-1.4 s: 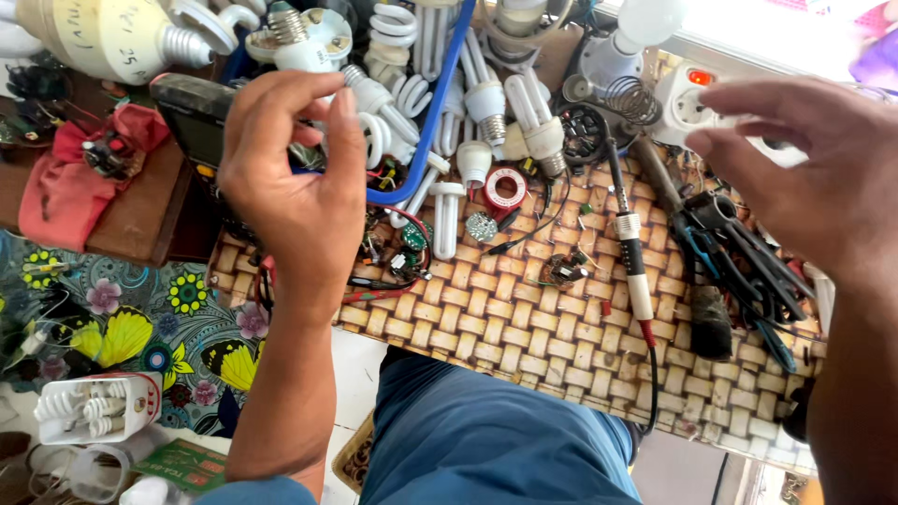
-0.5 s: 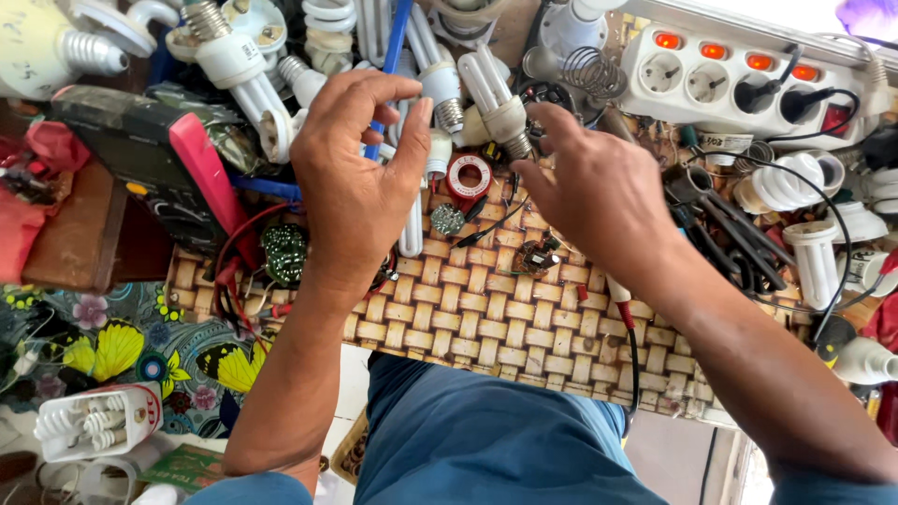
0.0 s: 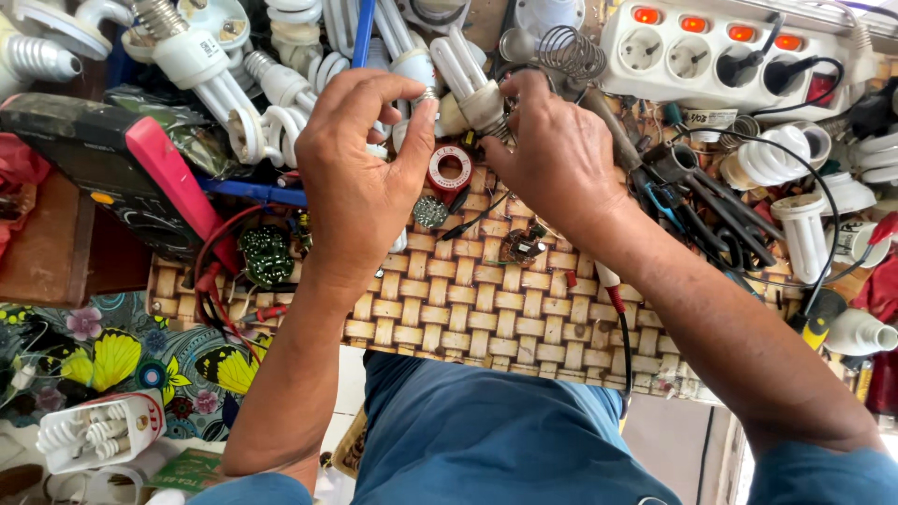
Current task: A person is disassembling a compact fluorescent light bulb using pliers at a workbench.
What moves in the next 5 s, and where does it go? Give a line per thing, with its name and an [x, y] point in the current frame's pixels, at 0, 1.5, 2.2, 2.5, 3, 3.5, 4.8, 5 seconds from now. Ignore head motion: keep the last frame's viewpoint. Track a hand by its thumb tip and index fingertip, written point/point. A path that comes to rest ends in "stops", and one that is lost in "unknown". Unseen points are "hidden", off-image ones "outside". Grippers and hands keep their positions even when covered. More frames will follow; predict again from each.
white U-tube compact fluorescent bulb: [477, 98] [582, 159] [641, 142] [648, 144] [648, 179] [631, 191] [706, 167] [708, 164]
dark metal ring-head crimping tool: [702, 196] [702, 196] [700, 183] [727, 181] [765, 170] [740, 164] [728, 173] [731, 170]
silver bulb screw cap: [495, 132] [596, 117] [656, 96] [662, 90] [668, 124] [654, 141] hidden hidden
left hand: [425, 104]/[422, 97] [585, 171]/[574, 150] [636, 142]/[628, 123] [638, 147]/[631, 126] [637, 171]/[637, 147] [632, 193]/[633, 167] [721, 211]/[685, 140] [721, 212]/[699, 137]

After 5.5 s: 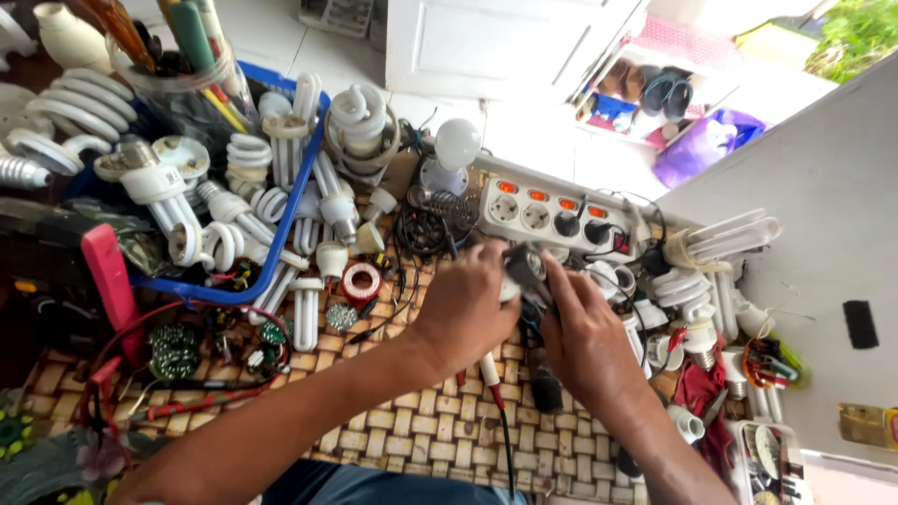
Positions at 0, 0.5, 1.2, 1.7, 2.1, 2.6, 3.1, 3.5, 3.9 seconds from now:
white U-tube compact fluorescent bulb: [508, 286] [485, 262] [468, 237] [465, 237] [462, 238] [436, 232] [425, 256] [440, 331] [455, 242]
dark metal ring-head crimping tool: [536, 285] [515, 264] [499, 240] [495, 239] [491, 241] [466, 232] [467, 257] [487, 317] [493, 237]
silver bulb screw cap: hidden [506, 241] [490, 212] hidden hidden hidden [443, 232] [454, 313] [477, 209]
left hand: [523, 302]/[507, 261] [512, 275]/[499, 265] [495, 237]/[474, 211] [488, 243]/[470, 222] [490, 254]/[483, 230] [464, 237]/[437, 210] [456, 268]/[445, 261] [465, 355]/[473, 342] [483, 242]/[458, 222]
right hand: [548, 316]/[540, 262] [519, 294]/[524, 264] [519, 258]/[520, 219] [507, 267]/[513, 208] [495, 265]/[506, 218] [481, 252]/[494, 259] [478, 280]/[496, 274] [481, 296]/[511, 301] [492, 251]/[524, 256]

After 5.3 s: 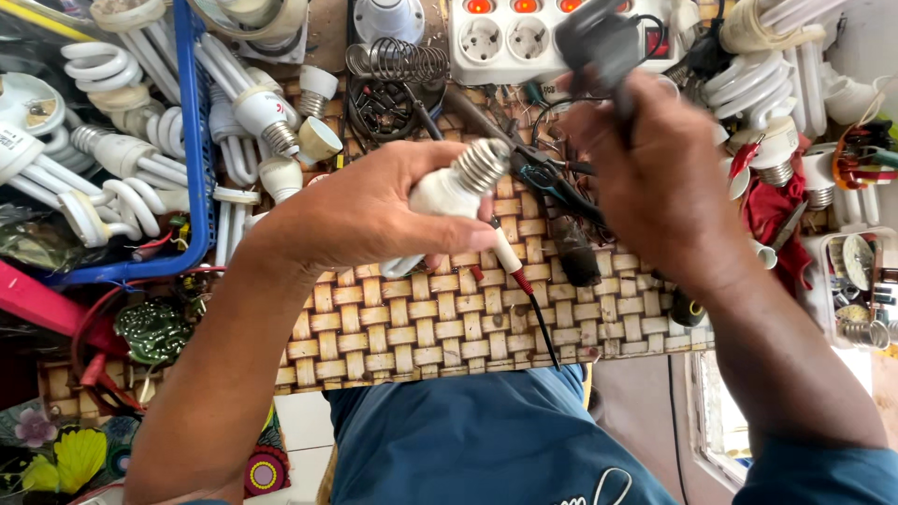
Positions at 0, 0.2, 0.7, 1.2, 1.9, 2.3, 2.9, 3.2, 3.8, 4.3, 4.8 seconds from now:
white U-tube compact fluorescent bulb: [442, 203] [412, 171] [413, 171] [445, 199] [442, 247] [443, 219] [430, 206] [408, 195] stops
dark metal ring-head crimping tool: [615, 73] [622, 117] [576, 152] [577, 159] [601, 164] stops
black-handled needle-nose pliers: hidden hidden hidden hidden hidden hidden hidden [585, 168] [638, 125] [584, 116] [494, 203]
silver bulb screw cap: [481, 164] [436, 120] [422, 117] [461, 155] [476, 189] [462, 168] [438, 151] [410, 137] [415, 138] [419, 149] [414, 147]
left hand: [491, 237]/[484, 213] [446, 183]/[460, 165] [414, 124]/[446, 150] [449, 158]/[481, 182] [453, 203]/[491, 243] [447, 161]/[485, 195] [433, 141]/[465, 146] [401, 123]/[439, 132] [405, 122]/[437, 138] [409, 126]/[438, 145] [405, 119]/[428, 144]
right hand: [573, 121]/[577, 125] [608, 142]/[615, 153] [578, 163]/[590, 148] [547, 160]/[559, 129] [493, 186]/[448, 171] [556, 119]/[531, 106] [566, 189]/[573, 172] [587, 180]/[593, 158] [673, 124]/[650, 145] [615, 137]/[587, 166] [483, 219]/[509, 215]

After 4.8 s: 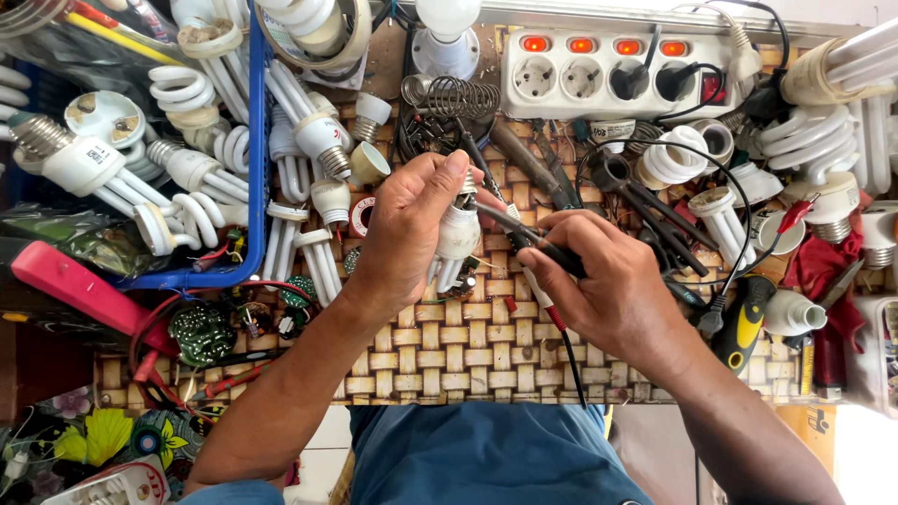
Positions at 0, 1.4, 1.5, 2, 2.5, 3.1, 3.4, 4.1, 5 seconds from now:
white U-tube compact fluorescent bulb: [457, 234] [454, 243] [457, 240] [454, 226] [451, 251] [462, 272] [460, 266] [460, 252] [444, 268]
black-handled needle-nose pliers: [540, 244] [520, 229] [515, 224] [526, 200] [542, 224] [537, 242] [539, 239] [547, 225] [538, 242]
silver bulb screw cap: [466, 184] [472, 188] [459, 178] [467, 155] [472, 191] [465, 210] [466, 204] [479, 195] [453, 206]
left hand: [460, 158]/[479, 181] [479, 191]/[491, 167] [490, 188]/[474, 167] [479, 174]/[481, 144] [470, 195]/[503, 165] [501, 219]/[475, 202] [498, 221]/[475, 194] [473, 204]/[505, 165] [473, 230]/[458, 195]
right hand: [528, 259]/[553, 257] [510, 235]/[538, 252] [507, 233]/[532, 244] [517, 215]/[531, 222] [520, 224]/[529, 232] [522, 243]/[549, 259] [526, 237]/[553, 254] [530, 228]/[555, 244] [522, 235]/[554, 258]

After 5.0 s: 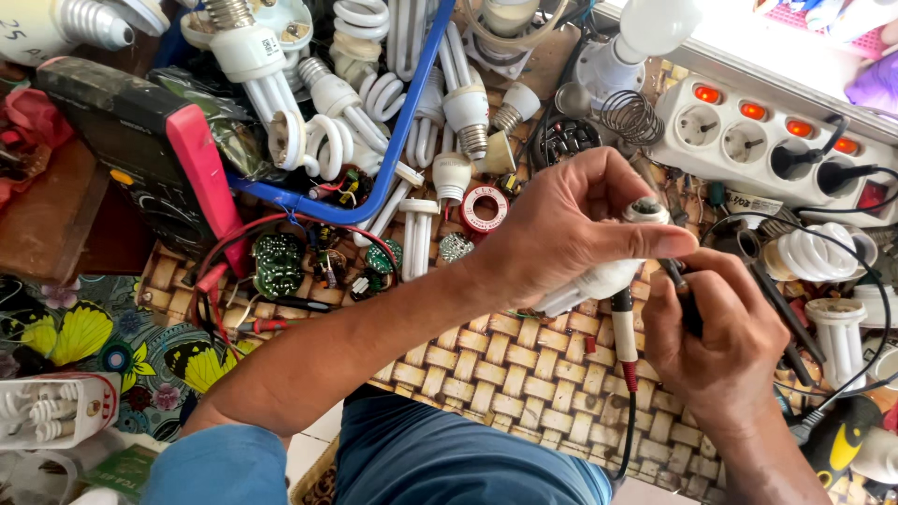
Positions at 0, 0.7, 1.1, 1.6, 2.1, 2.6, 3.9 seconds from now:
left hand: [670, 247]/[651, 207] [661, 229]/[671, 195] [657, 231]/[667, 198] [657, 237]/[652, 199] [659, 245]/[643, 202] [653, 239]/[630, 204] [662, 244]/[642, 202]
right hand: [668, 274]/[688, 311] [670, 268]/[679, 295] [666, 268]/[682, 303] stops

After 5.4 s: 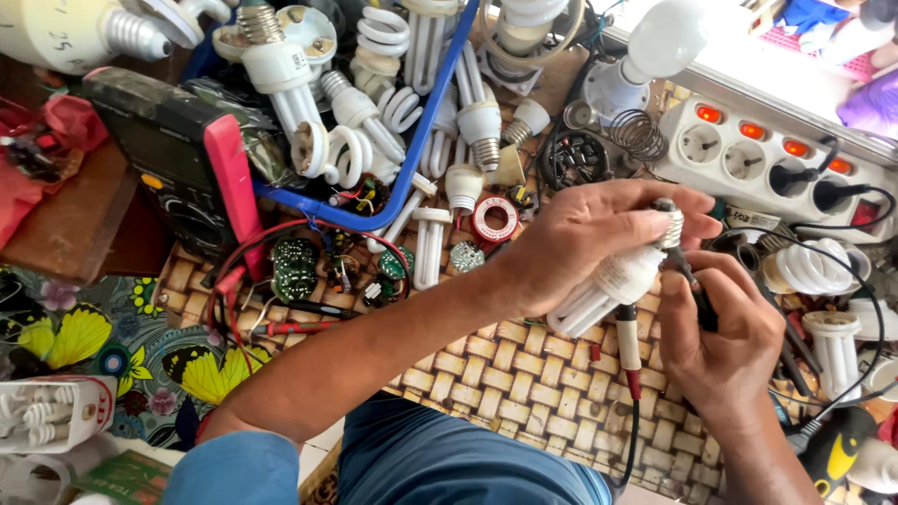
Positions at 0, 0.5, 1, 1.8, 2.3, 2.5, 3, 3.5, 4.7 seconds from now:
white U-tube compact fluorescent bulb: [622, 276] [634, 272] [644, 272] [602, 325] [595, 288] [579, 280] [581, 280] [591, 282] [612, 255]
black-handled needle-nose pliers: [690, 282] [697, 281] [703, 283] [666, 308] [663, 295] [649, 290] [653, 290] [655, 286] [699, 276]
silver bulb screw cap: [665, 223] [686, 221] [706, 222] [623, 221] [576, 221] [530, 260] hidden hidden [361, 358]
left hand: [668, 227]/[704, 207] [665, 238]/[704, 204] [678, 231]/[710, 210] [694, 220]/[641, 267] [614, 168]/[578, 210] [596, 220]/[556, 241] [581, 281]/[577, 251] [602, 261]/[616, 235] [648, 261]/[661, 211]
right hand: [676, 276]/[683, 304] [684, 277]/[698, 309] [689, 278]/[699, 310] [655, 302]/[676, 332] [652, 301]/[669, 329] [640, 297]/[661, 324] [645, 293]/[660, 324] [647, 289]/[663, 322] [691, 272]/[692, 289]

